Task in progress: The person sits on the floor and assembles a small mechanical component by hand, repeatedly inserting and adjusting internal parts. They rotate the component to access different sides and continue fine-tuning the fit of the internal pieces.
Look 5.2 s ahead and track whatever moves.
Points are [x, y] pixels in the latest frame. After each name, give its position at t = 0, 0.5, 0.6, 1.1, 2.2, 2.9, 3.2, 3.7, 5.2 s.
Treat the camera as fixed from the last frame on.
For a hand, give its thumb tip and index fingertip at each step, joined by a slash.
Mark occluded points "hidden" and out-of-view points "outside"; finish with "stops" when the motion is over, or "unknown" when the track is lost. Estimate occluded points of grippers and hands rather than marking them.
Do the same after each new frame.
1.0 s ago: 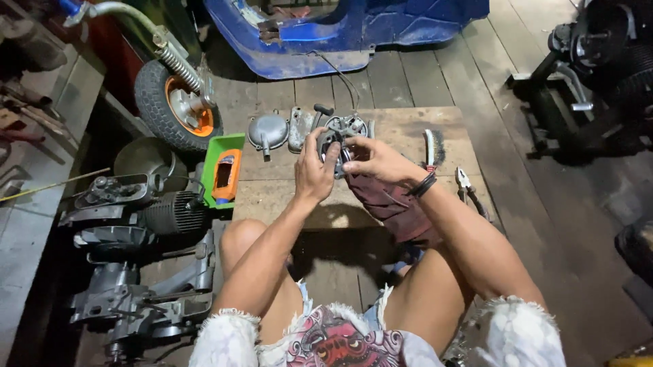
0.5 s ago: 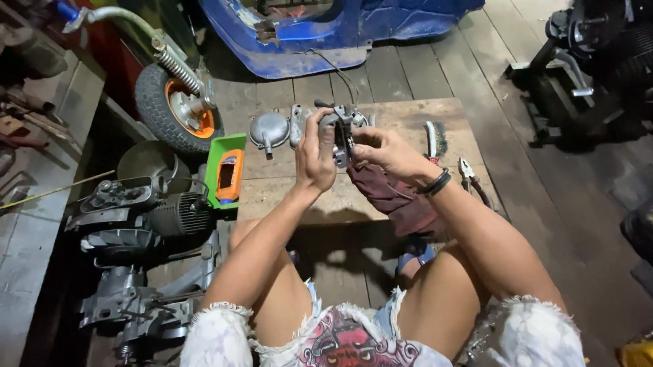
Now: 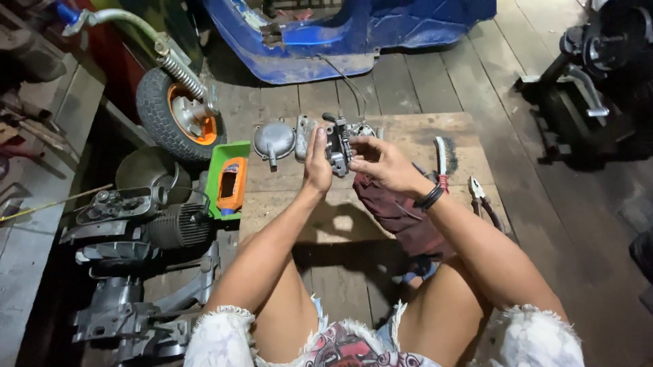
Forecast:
small grey metal carburetor-like component: [338, 149] [327, 136] [326, 134] [325, 137] stops
left hand: [322, 130]/[333, 121] [309, 115]/[327, 130] [309, 114]/[327, 131] [312, 122]/[318, 118] [339, 135]/[325, 122] [341, 129]/[330, 118] [330, 129]/[324, 122] [331, 126]/[323, 120] [324, 141]/[326, 118]
right hand: [351, 165]/[350, 142] [334, 154]/[337, 116] [334, 153]/[335, 114] [334, 151]/[335, 137] [344, 135]/[347, 149] [347, 136]/[346, 157] [344, 138]/[345, 158] [343, 136]/[338, 141] [339, 139]/[334, 140]

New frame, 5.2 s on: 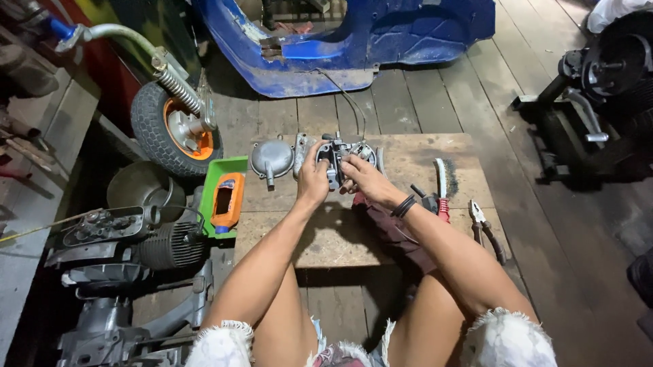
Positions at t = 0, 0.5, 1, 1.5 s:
left hand: [326, 165]/[329, 141] [332, 151]/[327, 141] [317, 144]/[321, 147] [327, 155]/[328, 142]
right hand: [342, 163]/[337, 163] [343, 161]/[337, 163] [337, 165]/[338, 158] [350, 158]/[348, 171]

